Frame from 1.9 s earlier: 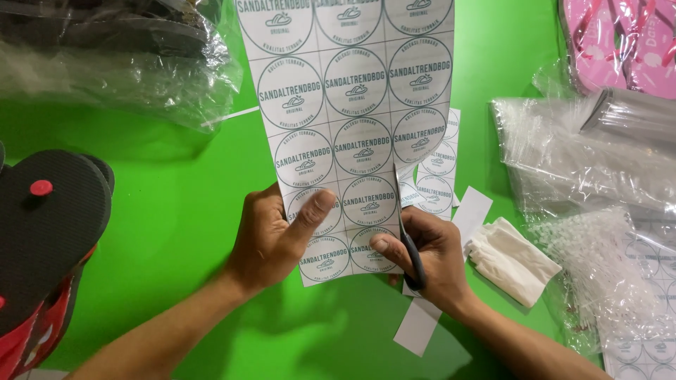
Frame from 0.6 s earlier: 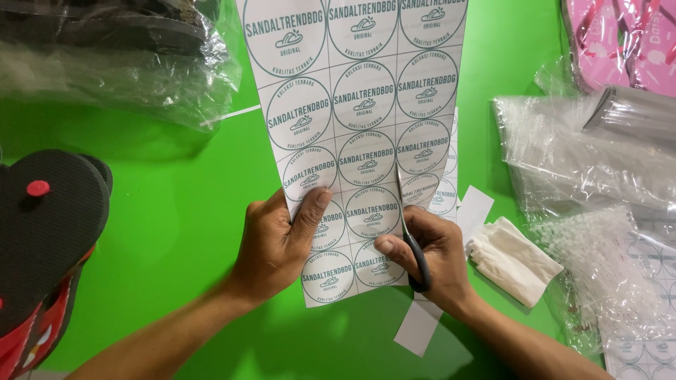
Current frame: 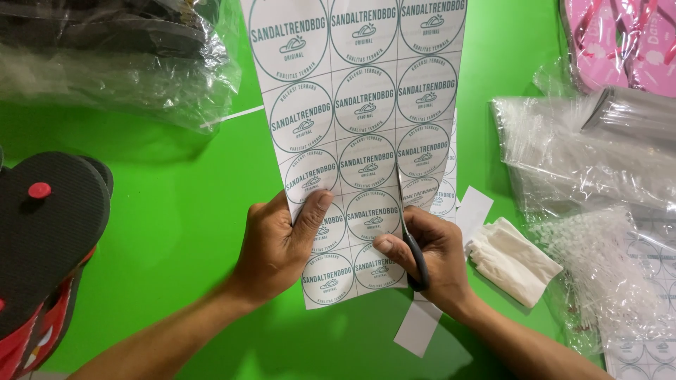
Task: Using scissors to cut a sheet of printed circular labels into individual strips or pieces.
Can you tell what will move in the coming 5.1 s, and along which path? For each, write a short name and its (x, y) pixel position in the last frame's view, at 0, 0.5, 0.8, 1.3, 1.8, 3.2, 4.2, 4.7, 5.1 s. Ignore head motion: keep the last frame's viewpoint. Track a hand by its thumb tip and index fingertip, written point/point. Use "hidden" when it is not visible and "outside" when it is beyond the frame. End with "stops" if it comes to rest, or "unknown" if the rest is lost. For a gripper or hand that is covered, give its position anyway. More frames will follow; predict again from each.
sheet of printed circular labels: (363, 146) (372, 152) (371, 152) (370, 152) (382, 160) (368, 167) (370, 182) stops
left hand: (330, 191)/(322, 226) (340, 196)/(327, 233) (338, 196)/(327, 233) (336, 200)/(326, 233) (342, 201)/(333, 233) (317, 199)/(305, 229) (329, 192)/(322, 223) stops

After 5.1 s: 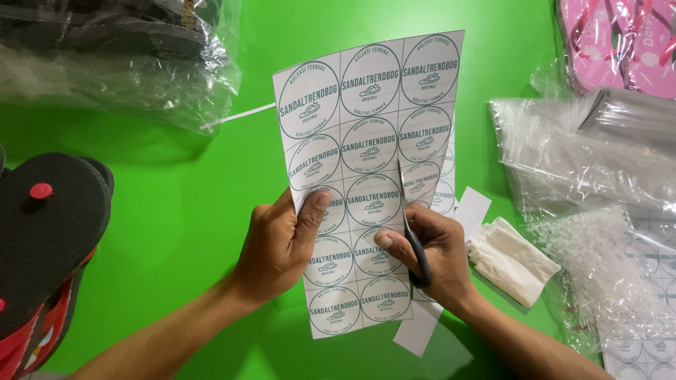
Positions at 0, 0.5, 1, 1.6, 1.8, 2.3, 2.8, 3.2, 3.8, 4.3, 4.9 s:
black-handled scissors: (408, 231) (415, 229) (416, 229) (413, 228) (413, 227) (420, 224) (419, 224) (418, 223) (411, 226) (417, 225) (417, 225)
sheet of printed circular labels: (368, 180) (378, 192) (378, 193) (377, 191) (377, 191) (385, 204) (383, 204) (382, 204) (373, 207) (377, 221) (377, 222)
left hand: (324, 191)/(319, 222) (343, 198)/(332, 229) (343, 198)/(334, 229) (341, 198)/(333, 229) (341, 198)/(331, 229) (348, 201)/(337, 231) (351, 207)/(335, 237) (351, 211)/(334, 240) (330, 197)/(318, 232) (343, 201)/(328, 234) (345, 202)/(330, 234)
right hand: (385, 235)/(390, 232) (395, 231)/(396, 227) (393, 231)/(393, 228) (391, 230)/(394, 227) (391, 230)/(394, 227) (396, 225)/(396, 225) (399, 224)/(400, 225) (398, 224)/(400, 226) (384, 231)/(392, 230) (389, 227)/(391, 227) (398, 227)/(399, 228)

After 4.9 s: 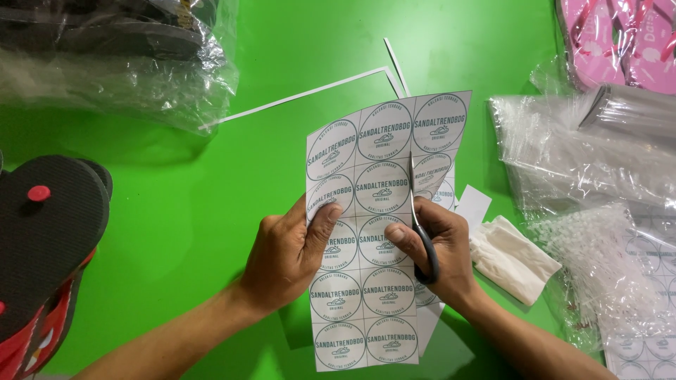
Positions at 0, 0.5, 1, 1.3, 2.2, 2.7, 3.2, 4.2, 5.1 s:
sheet of printed circular labels: (375, 222) (374, 222) (378, 231) (377, 232) (378, 236) (378, 238) (376, 239) (373, 254) (371, 254)
left hand: (343, 202)/(328, 234) (343, 203)/(330, 237) (342, 222)/(350, 201) (342, 223)/(349, 199) (345, 225)/(352, 204) (347, 228)/(353, 202) (347, 227)/(352, 204) (350, 209)/(330, 243) (349, 210)/(333, 244)
right hand: (397, 226)/(398, 227) (391, 227)/(395, 227) (394, 221)/(398, 225) (394, 220)/(403, 229) (396, 218)/(409, 230) (399, 215)/(413, 230) (397, 214)/(425, 235) (400, 220)/(400, 219) (405, 219)/(406, 220)

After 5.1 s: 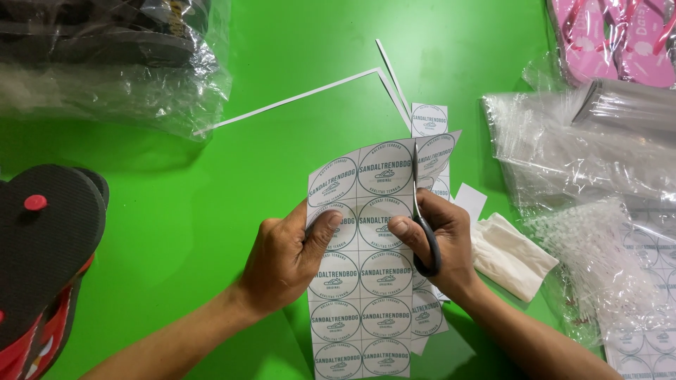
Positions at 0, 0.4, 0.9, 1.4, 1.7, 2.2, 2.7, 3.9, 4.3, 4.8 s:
black-handled scissors: (418, 216) (417, 216) (423, 212) (423, 211) (422, 211) (423, 212) (420, 210) (432, 207) (366, 257) (364, 261)
sheet of printed circular labels: (364, 254) (363, 255) (365, 261) (364, 261) (363, 260) (363, 260) (361, 258) (342, 120) (262, 95) (296, 104)
strip of printed circular labels: hidden hidden hidden hidden hidden (430, 249) (387, 229) stops
left hand: (341, 211)/(326, 245) (341, 211)/(324, 245) (341, 223)/(342, 220) (339, 228)/(346, 208) (339, 228)/(346, 208) (340, 228)/(347, 209) (339, 225)/(346, 214) (328, 201)/(331, 226) (293, 185)/(290, 166) (322, 212)/(311, 187)
right hand: (399, 218)/(401, 219) (396, 218)/(399, 219) (397, 214)/(396, 213) (396, 214)/(397, 215) (395, 214)/(400, 221) (394, 214)/(405, 226) (390, 214)/(410, 230) (397, 211)/(403, 194) (341, 278)/(345, 258) (338, 283)/(345, 263)

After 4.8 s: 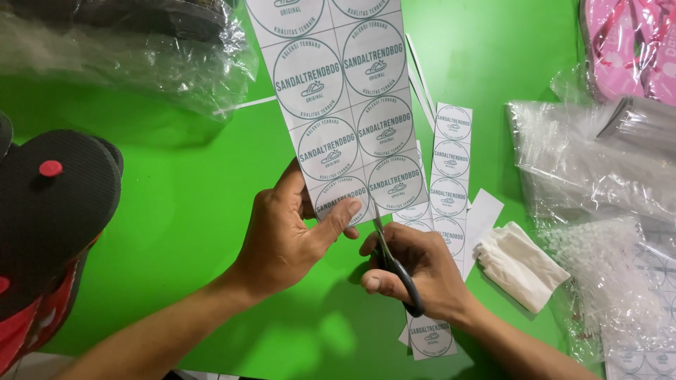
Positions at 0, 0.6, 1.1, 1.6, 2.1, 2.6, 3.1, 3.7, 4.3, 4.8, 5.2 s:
sheet of printed circular labels: (343, 90) (348, 93) (347, 89) (347, 88) (346, 86) (346, 86) (346, 85) (360, 96) (360, 96) (365, 100) (367, 100)
left hand: (357, 206)/(346, 179) (362, 206)/(351, 176) (362, 206)/(351, 178) (363, 207)/(350, 177) (363, 207)/(350, 177) (363, 206)/(350, 175) (363, 207)/(350, 176) (366, 213)/(356, 184) (367, 213)/(358, 182) (371, 216)/(360, 189) (371, 217)/(362, 186)
right hand: (363, 280)/(366, 260) (368, 278)/(369, 260) (370, 277)/(373, 263) (370, 275)/(374, 266) (368, 271)/(381, 275) (367, 271)/(381, 276) (366, 270)/(384, 277) (368, 269)/(381, 273) stops

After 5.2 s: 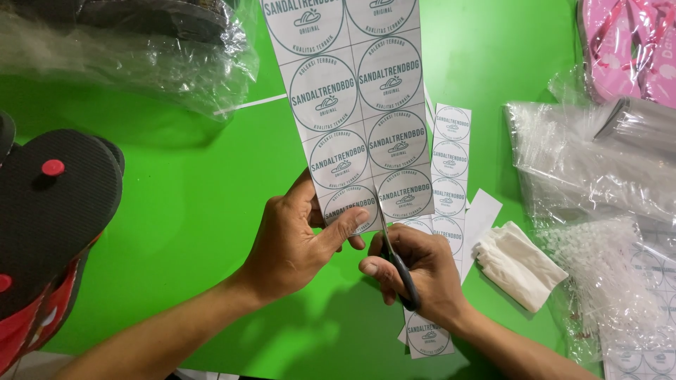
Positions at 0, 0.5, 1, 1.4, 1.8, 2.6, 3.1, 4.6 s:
black-handled scissors: (392, 252) (392, 251) (393, 251) (393, 251) (394, 251) (380, 263) (378, 261) (388, 265)
sheet of printed circular labels: (359, 100) (364, 103) (366, 105) (365, 106) (370, 109) (327, 106) (330, 113) (354, 125)
left hand: (365, 215)/(356, 186) (368, 219)/(358, 189) (369, 220)/(361, 187) (368, 221)/(360, 190) (371, 224)/(362, 194) (330, 184)/(331, 163) (318, 178)/(305, 135) (344, 204)/(345, 166)
right hand: (362, 263)/(380, 273) (363, 262)/(381, 272) (363, 261)/(382, 272) (363, 261)/(379, 269) (365, 263)/(379, 267) (351, 280)/(374, 276) (361, 290)/(360, 280) (361, 282)/(376, 276)

